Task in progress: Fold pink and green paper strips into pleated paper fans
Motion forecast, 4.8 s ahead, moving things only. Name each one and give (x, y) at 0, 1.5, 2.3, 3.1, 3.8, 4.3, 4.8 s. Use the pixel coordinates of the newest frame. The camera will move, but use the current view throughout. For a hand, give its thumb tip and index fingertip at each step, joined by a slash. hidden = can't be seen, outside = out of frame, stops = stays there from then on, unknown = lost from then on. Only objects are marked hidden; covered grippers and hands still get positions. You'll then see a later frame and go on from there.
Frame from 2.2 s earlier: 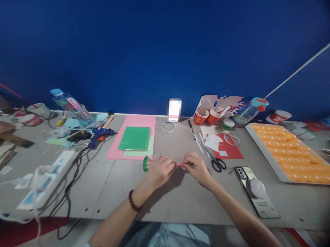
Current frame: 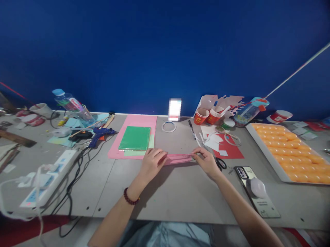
pink pleated paper with green edges: (174, 158) (178, 155) (178, 154) (177, 149) (179, 151) (177, 162) (176, 162)
left hand: (167, 157)/(168, 155) (162, 155)/(163, 156) (163, 155)/(165, 152) (161, 152)/(163, 152) (161, 154)/(164, 152) (163, 158)/(161, 161) (159, 159)/(162, 162)
right hand: (192, 154)/(193, 155) (195, 152)/(195, 153) (197, 152)/(196, 153) (197, 153)/(194, 153) (200, 150)/(197, 150) (192, 156)/(190, 156) (191, 157)/(191, 158)

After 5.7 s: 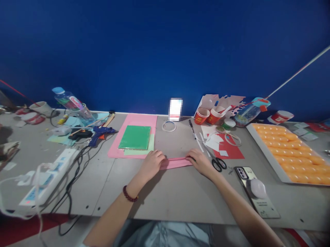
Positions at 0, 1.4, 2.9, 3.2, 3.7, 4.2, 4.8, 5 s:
pink pleated paper with green edges: (176, 163) (179, 161) (180, 141) (177, 145) (178, 152) (183, 152) stops
left hand: (162, 159)/(166, 161) (164, 164)/(166, 164) (178, 149)/(179, 136) (173, 149)/(175, 140) (174, 151)/(178, 144) (184, 145)/(189, 141) (180, 143)/(185, 140) (180, 142)/(185, 139)
right hand: (186, 158)/(185, 159) (192, 160)/(188, 157) (186, 146)/(184, 144) (178, 147)/(175, 145) (180, 147)/(177, 146) (190, 142)/(188, 140) (185, 142)/(185, 140) (186, 142)/(184, 139)

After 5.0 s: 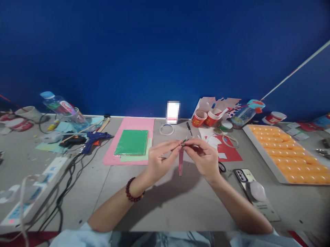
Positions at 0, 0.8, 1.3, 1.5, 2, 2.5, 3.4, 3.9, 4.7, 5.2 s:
pink pleated paper with green edges: (181, 160) (177, 161) (178, 174) (179, 175) (180, 174) (182, 175) (174, 159) (173, 158) (172, 157) (176, 151)
left hand: (179, 149)/(184, 145) (180, 150)/(185, 146) (181, 148)/(183, 148) (182, 148)/(182, 149) (183, 149)/(183, 151) (181, 148)/(181, 150) (185, 149)/(185, 146) (186, 150)/(184, 148) (183, 148)/(184, 148) (184, 149)/(184, 152)
right hand: (185, 148)/(184, 145) (185, 148)/(186, 148) (185, 147)/(185, 145) (186, 146)/(184, 146) (186, 145)/(186, 147) (185, 145)/(183, 141) (187, 139)/(184, 135) (187, 141)/(187, 140) (189, 138)/(189, 139) (185, 149)/(183, 147)

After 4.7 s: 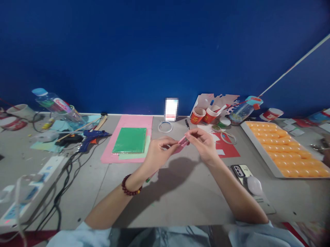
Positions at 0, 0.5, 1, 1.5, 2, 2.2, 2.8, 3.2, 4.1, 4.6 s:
pink pleated paper with green edges: (170, 154) (174, 148) (173, 147) (172, 149) (171, 145) (172, 146) stops
left hand: (181, 145)/(182, 145) (182, 146)/(182, 148) (177, 147)/(178, 151) (175, 148)/(179, 151) (173, 145)/(174, 148) (174, 145)/(175, 147) (173, 147)/(173, 148) (174, 147)/(174, 149) (173, 148)/(172, 151) (171, 148)/(169, 151)
right hand: (187, 135)/(187, 136) (183, 146)/(182, 143) (186, 144)/(185, 143) (184, 146)/(182, 141) (185, 141)/(185, 142) (181, 146)/(179, 143) (183, 143)/(181, 145) (180, 146)/(178, 147) stops

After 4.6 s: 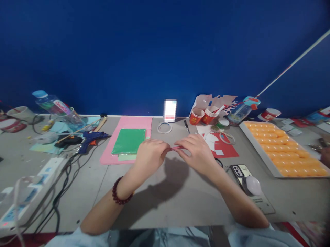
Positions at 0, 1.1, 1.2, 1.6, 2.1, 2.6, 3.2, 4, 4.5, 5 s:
pink pleated paper with green edges: (172, 148) (172, 151) (172, 150) (172, 149) (171, 151) (169, 150) (167, 152) (163, 149) (165, 151) (165, 151)
left hand: (170, 149)/(168, 151) (171, 150)/(168, 154) (172, 150)/(169, 154) (172, 148)/(169, 152) (168, 148)/(169, 150) (165, 145)/(166, 150) (158, 145)/(164, 150) (160, 144)/(162, 149) (164, 145)/(165, 150) (163, 146)/(166, 151)
right hand: (177, 148)/(176, 147) (177, 149)/(176, 152) (177, 149)/(176, 151) (178, 148)/(177, 149) (179, 148)/(177, 152) (180, 149)/(178, 150) (182, 150)/(181, 152) (185, 144)/(185, 147) (183, 146)/(184, 148) (182, 147)/(185, 150)

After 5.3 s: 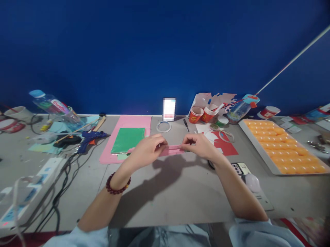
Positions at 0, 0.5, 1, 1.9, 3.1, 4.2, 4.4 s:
pink pleated paper with green edges: (164, 151) (167, 152) (168, 152) (170, 148) (169, 153) stops
left hand: (162, 145)/(166, 149) (168, 147)/(170, 152) (173, 149)/(171, 153) (168, 148)/(166, 151) (167, 149)/(165, 155) (166, 149)/(166, 155) (171, 150)/(172, 148)
right hand: (180, 146)/(185, 149) (177, 148)/(177, 151) (178, 150)/(176, 152) (181, 145)/(178, 149) (173, 150)/(171, 152) (175, 150)/(172, 153) (178, 147)/(175, 152)

